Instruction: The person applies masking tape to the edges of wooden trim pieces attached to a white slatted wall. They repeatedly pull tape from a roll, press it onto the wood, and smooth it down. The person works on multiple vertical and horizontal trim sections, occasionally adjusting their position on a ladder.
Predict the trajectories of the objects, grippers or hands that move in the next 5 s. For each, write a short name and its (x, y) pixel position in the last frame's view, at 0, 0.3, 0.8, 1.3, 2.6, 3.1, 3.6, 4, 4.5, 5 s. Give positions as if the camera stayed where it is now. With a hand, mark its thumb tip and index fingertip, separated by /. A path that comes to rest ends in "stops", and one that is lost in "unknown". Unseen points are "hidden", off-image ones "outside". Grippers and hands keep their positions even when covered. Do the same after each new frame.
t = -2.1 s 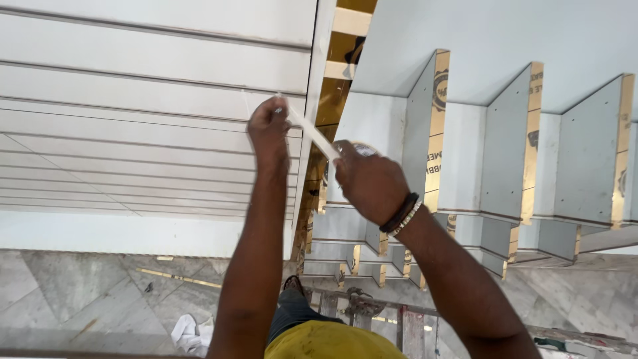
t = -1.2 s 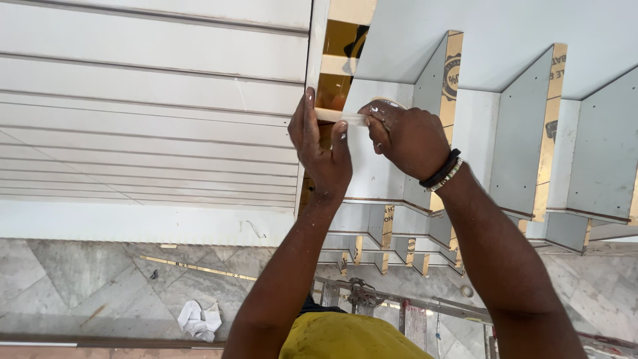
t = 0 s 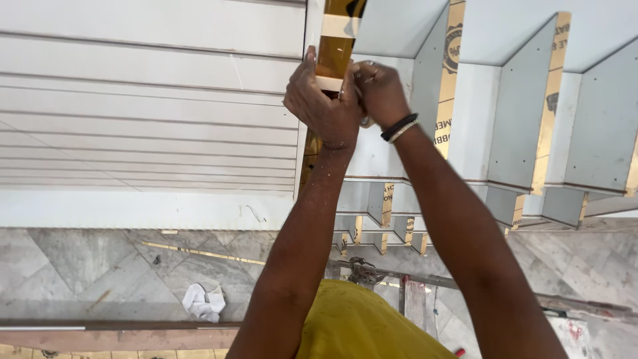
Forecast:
roll of masking tape: (365, 112) (367, 120) (358, 104) (359, 195) (366, 130) (368, 125) (363, 105) (359, 99) (352, 120) (375, 189)
left hand: (349, 64)/(314, 60) (354, 77)/(312, 51) (343, 99)/(318, 61) (344, 183)/(341, 182) (334, 137)/(299, 116) (326, 137)/(297, 116) (328, 134)/(298, 115) (335, 128)/(298, 111) (335, 111)/(305, 106) (344, 122)/(311, 107)
right hand: (357, 76)/(347, 82) (359, 113)/(363, 71) (348, 106)/(356, 60) (350, 213)/(361, 155) (348, 138)/(346, 137) (350, 138)/(346, 135) (346, 120)/(346, 122) (340, 114)/(340, 110) (346, 106)/(337, 113) (386, 161)/(374, 169)

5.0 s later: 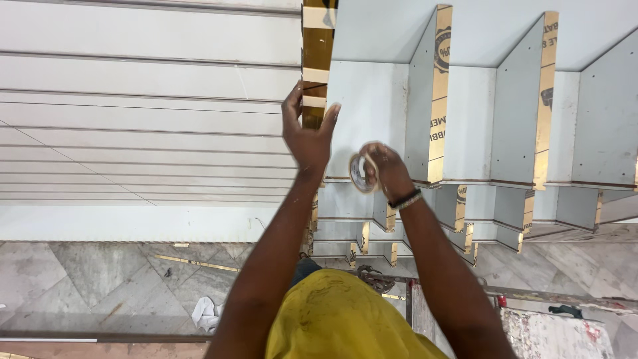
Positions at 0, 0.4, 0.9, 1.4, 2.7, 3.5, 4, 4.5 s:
roll of masking tape: (364, 172) (375, 233) (361, 262) (380, 274) (373, 226) (359, 131) (351, 96) (345, 93)
left hand: (331, 105)/(300, 91) (304, 129)/(299, 127) (316, 142)/(309, 130) (312, 155)/(306, 144) (299, 142)/(288, 136) (307, 108)/(308, 110) (297, 63)/(291, 59) (312, 109)/(283, 88)
right hand: (373, 145)/(363, 153) (385, 212)/(380, 217) (370, 245)/(365, 247) (392, 263)/(392, 258) (369, 225)/(371, 209) (345, 146)/(341, 111) (333, 105)/(336, 106) (333, 107)/(331, 102)

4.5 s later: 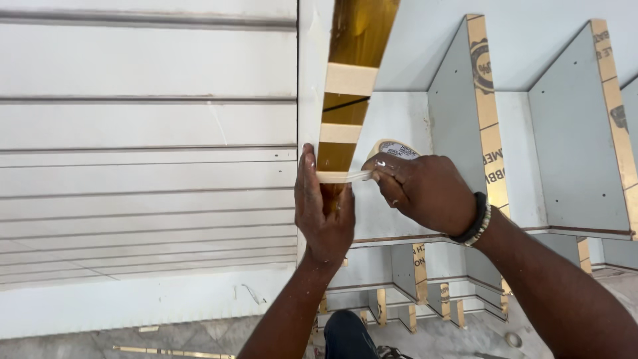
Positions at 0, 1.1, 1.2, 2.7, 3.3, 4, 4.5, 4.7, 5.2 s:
roll of masking tape: (393, 156) (388, 118) (386, 120) (393, 234) (413, 141) (393, 124) (390, 120) (401, 129) (404, 168)
left hand: (344, 180)/(306, 153) (355, 74)/(313, 68) (357, 70)/(314, 62) (372, 213)/(367, 212) (310, 123)/(311, 122) (323, 140)/(318, 130) (366, 145)/(332, 121) (363, 140)/(332, 123) (365, 140)/(333, 121)
right hand: (377, 176)/(370, 169) (365, 66)/(353, 94) (367, 62)/(352, 91) (389, 263)/(386, 188) (387, 153)/(387, 145) (373, 136)/(374, 136) (372, 133)/(369, 129) (372, 144)/(371, 136) (392, 172)/(390, 156)

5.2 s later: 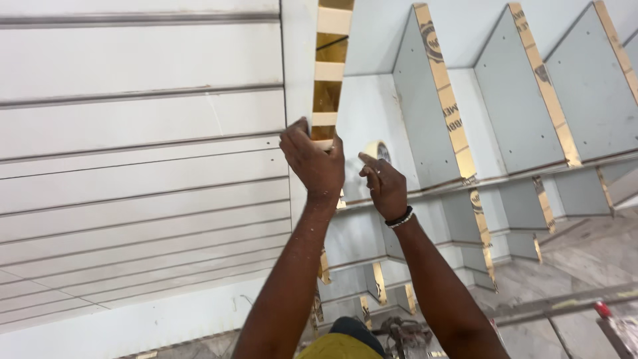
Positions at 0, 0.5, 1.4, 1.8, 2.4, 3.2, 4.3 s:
roll of masking tape: (377, 158) (368, 133) (379, 297) (348, 279) (330, 282) (366, 241) (350, 285)
left hand: (337, 133)/(304, 118) (336, 175)/(301, 133) (314, 224)/(306, 229) (319, 243)/(305, 229) (313, 266)/(312, 265) (305, 220)/(304, 218) (314, 272)/(315, 270)
right hand: (366, 163)/(362, 148) (346, 153)/(338, 125) (379, 298)/(371, 282) (346, 293)/(343, 255) (332, 296)/(328, 260) (368, 242)/(370, 239) (342, 289)/(345, 297)

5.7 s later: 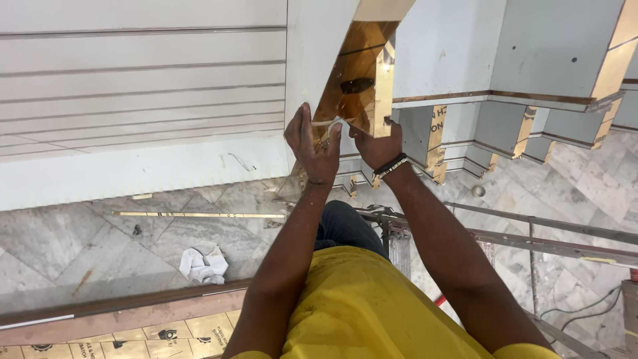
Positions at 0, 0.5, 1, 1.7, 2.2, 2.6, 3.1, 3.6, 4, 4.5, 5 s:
roll of masking tape: hidden hidden (352, 144) (358, 160) (428, 215) (463, 246) (465, 271) (459, 305) outside outside (456, 358)
left hand: (335, 123)/(306, 107) (334, 111)/(305, 105) (345, 112)/(313, 100) (362, 135)/(352, 99) (359, 130)/(357, 130) (444, 139)/(441, 131) (389, 213)/(388, 211) (363, 243)/(363, 255) (360, 299)/(358, 306) (369, 294)/(361, 293) (361, 280)/(353, 280)
right hand: (356, 128)/(353, 126) (351, 118)/(348, 111) (353, 124)/(346, 111) (357, 164)/(357, 132) (426, 217)/(423, 199) (473, 248)/(471, 233) (474, 268)/(471, 257) (461, 306)/(460, 290) outside outside/(467, 351) (468, 357)/(465, 342)

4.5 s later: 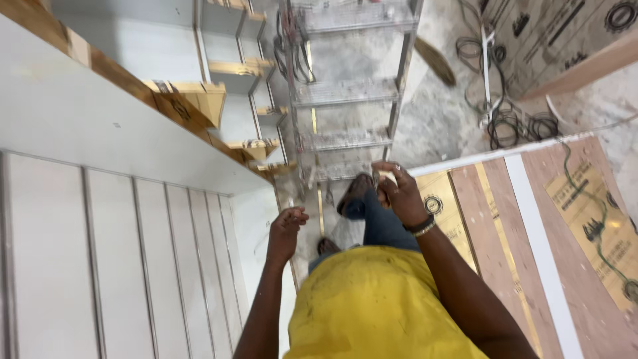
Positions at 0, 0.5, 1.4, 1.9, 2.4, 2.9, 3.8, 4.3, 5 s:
roll of masking tape: (384, 183) (376, 180) (434, 140) (457, 86) hidden hidden hidden hidden (512, 73)
aluminium stepladder: (351, 65) (351, 65) (351, 65) (361, 92) (369, 86) (360, 94) (362, 143) (365, 124) (417, 95)
left hand: (298, 213)/(303, 211) (286, 212)/(290, 212) (278, 212)/(288, 213) (278, 149)/(279, 148) (284, 146)/(289, 148) (293, 149)/(290, 142) (304, 125)/(307, 131) (301, 144)/(299, 144) (326, 118)/(324, 125)
right hand: (382, 178)/(374, 169) (381, 170)/(374, 160) (446, 118)/(441, 117) (453, 98)/(444, 105) (476, 96)/(466, 107) (479, 86)/(473, 76) unknown

